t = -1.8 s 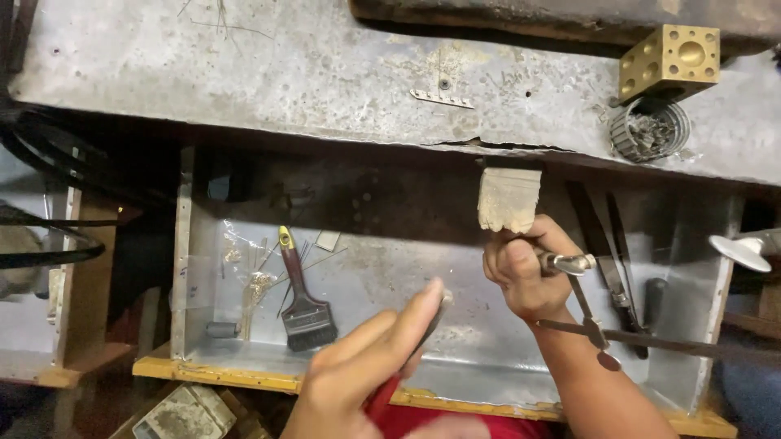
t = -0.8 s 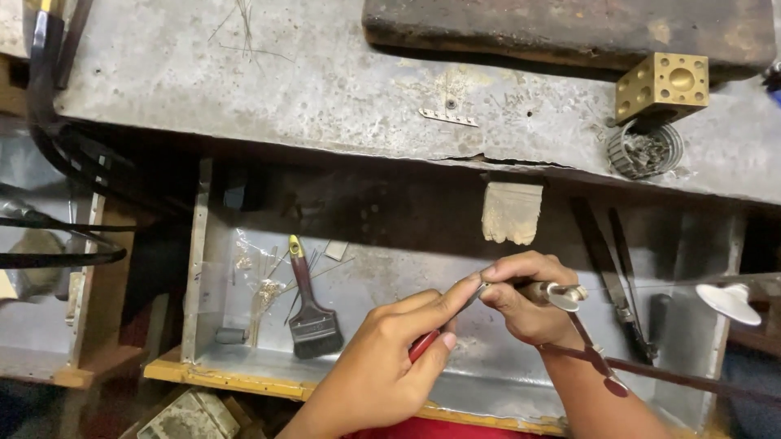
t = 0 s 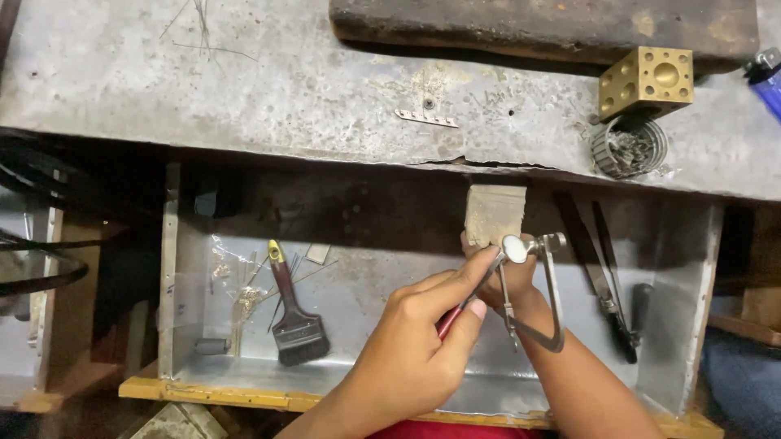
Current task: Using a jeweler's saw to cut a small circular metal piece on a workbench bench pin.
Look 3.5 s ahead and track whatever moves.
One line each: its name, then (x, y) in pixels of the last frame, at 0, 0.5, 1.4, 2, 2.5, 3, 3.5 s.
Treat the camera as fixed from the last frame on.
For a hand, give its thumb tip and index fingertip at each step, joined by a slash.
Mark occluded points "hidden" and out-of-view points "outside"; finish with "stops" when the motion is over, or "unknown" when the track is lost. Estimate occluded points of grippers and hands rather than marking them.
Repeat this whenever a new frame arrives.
jeweler's saw: (537, 287) (542, 297) (537, 303) (519, 290) (529, 294) (528, 302) (516, 290)
right hand: (517, 236)/(497, 232) (524, 240)/(473, 237) (460, 234)/(460, 239) (463, 233)/(461, 250) (473, 221)/(486, 231) (508, 223)/(501, 223) (491, 222)/(501, 238)

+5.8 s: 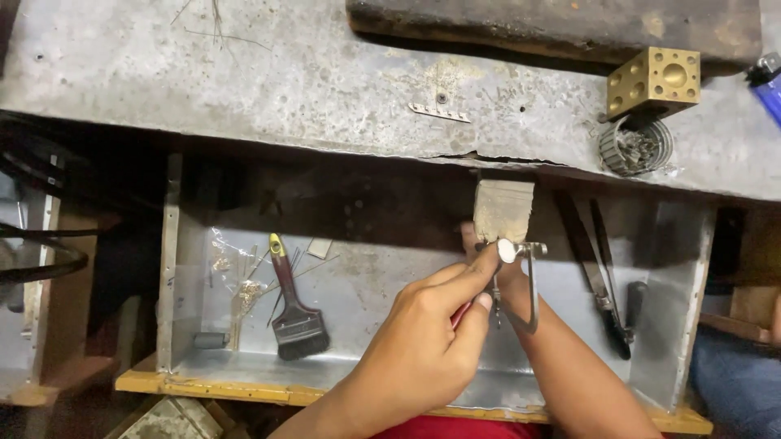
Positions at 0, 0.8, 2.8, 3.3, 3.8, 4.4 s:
jeweler's saw: (520, 280) (538, 296) (525, 285) (531, 293) (516, 284) (514, 285)
right hand: (459, 226)/(486, 242) (482, 226)/(479, 234) (518, 228)/(467, 213) (490, 229)/(501, 238) (517, 221)/(482, 214) (502, 231)/(476, 227)

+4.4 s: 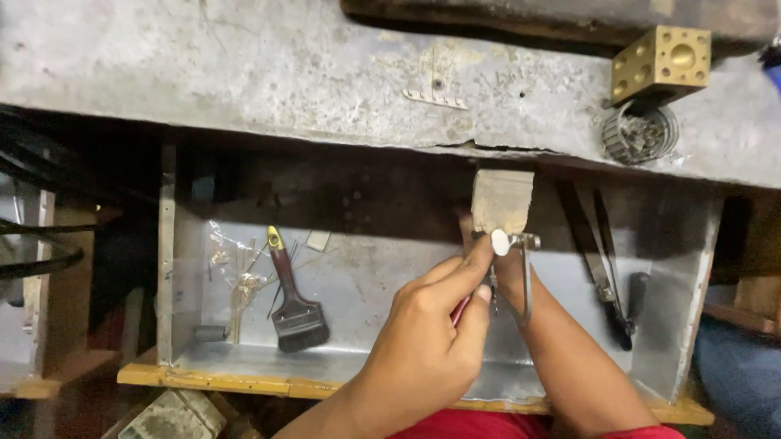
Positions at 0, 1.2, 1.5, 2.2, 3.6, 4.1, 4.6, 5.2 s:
red-handled pliers: (469, 296) (469, 295) (468, 293) (466, 295) (441, 291) stops
left hand: (483, 289)/(498, 233) (484, 291)/(503, 239) (482, 290)/(504, 240) (479, 289)/(496, 241) (448, 292)/(470, 223) (447, 289)/(469, 225) (439, 291)/(471, 232) (439, 294)/(475, 240)
right hand: (503, 219)/(477, 216) (465, 212)/(454, 208) (455, 212)/(449, 217) (460, 211)/(482, 223) (447, 208)/(442, 217) (447, 209)/(441, 218) (458, 212)/(477, 217) (457, 215)/(452, 219)

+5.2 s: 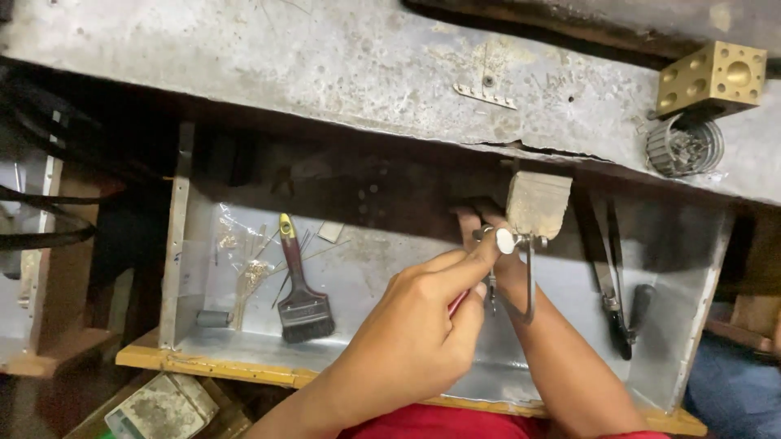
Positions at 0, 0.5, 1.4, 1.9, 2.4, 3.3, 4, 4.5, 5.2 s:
jeweler's saw: (519, 272) (542, 287) (544, 291) (514, 272) (578, 309) (553, 288) (530, 288) (547, 289) (534, 283)
red-handled pliers: (467, 290) (467, 290) (469, 289) (460, 280) (498, 302) (500, 293) stops
small circular metal piece: hidden (509, 229) (511, 230) (525, 240) (540, 250) (543, 240) (541, 239) (539, 238) hidden
left hand: (471, 295)/(507, 243) (470, 296)/(510, 232) (471, 295)/(513, 233) (456, 290)/(508, 236) (504, 303)/(531, 244) (507, 296)/(538, 236) (518, 288)/(530, 241) (516, 292)/(541, 240) (519, 290)/(539, 236)
right hand: (467, 216)/(462, 219) (473, 206)/(467, 214) (468, 209)/(460, 212) (464, 211)/(470, 213) (496, 211)/(484, 221) (482, 212)/(471, 219) (510, 222)/(498, 215) (534, 224)/(530, 242) (489, 209)/(493, 211)

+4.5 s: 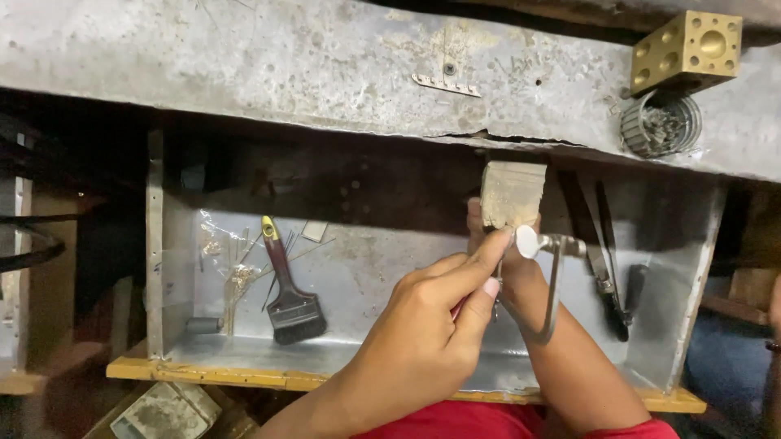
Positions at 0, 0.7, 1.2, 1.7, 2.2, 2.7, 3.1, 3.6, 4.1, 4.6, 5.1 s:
jeweler's saw: (538, 278) (525, 272) (537, 288) (511, 271) (534, 281) (512, 268) (519, 284) (509, 269) (518, 280) (507, 265) (521, 274)
right hand: (523, 213)/(519, 231) (476, 199)/(480, 201) (513, 198)/(472, 195) (460, 211)/(493, 221) (508, 202)/(452, 206) (476, 208)/(499, 220) (493, 203)/(504, 214) (461, 214)/(493, 224) (502, 216)/(509, 219) (465, 221)/(497, 228) (481, 222)/(509, 218)

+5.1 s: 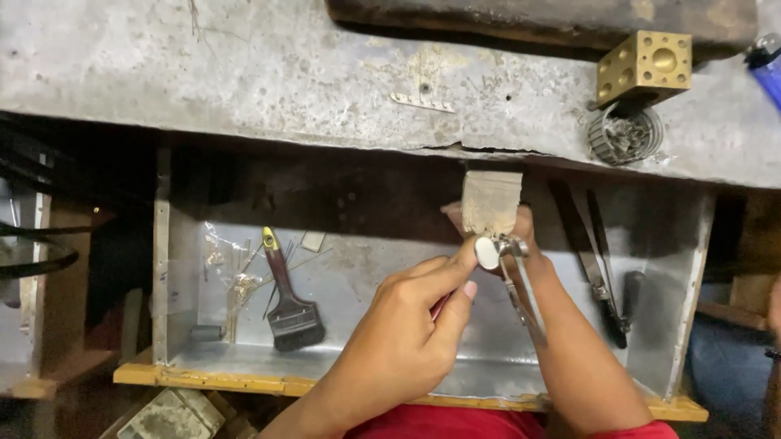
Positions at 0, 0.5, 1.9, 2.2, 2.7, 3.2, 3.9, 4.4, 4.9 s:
jeweler's saw: (515, 280) (498, 267) (501, 262) (502, 263) (503, 248) (499, 248) (499, 244) (510, 261) (563, 307)
red-handled pliers: (448, 295) (449, 297) (451, 292) (451, 293) (456, 290) (456, 297) (456, 296) (456, 305) (320, 315)
small circular metal piece: hidden hidden hidden hidden (496, 239) (496, 246) (497, 246) (495, 261) (343, 268)
left hand: (468, 290)/(491, 241) (470, 290)/(493, 259) (470, 288)/(493, 249) (470, 286)/(492, 242) (466, 291)/(492, 239) (470, 294)/(498, 240) (470, 295)/(494, 241) (460, 306)/(486, 247) (336, 319)/(339, 268)
right hand: (475, 231)/(502, 226) (459, 229)/(463, 223) (461, 223)/(477, 239) (460, 226)/(465, 235) (461, 229)/(456, 216) (458, 232)/(456, 231) (458, 223)/(489, 256) (458, 234)/(453, 237) (530, 296)/(525, 296)

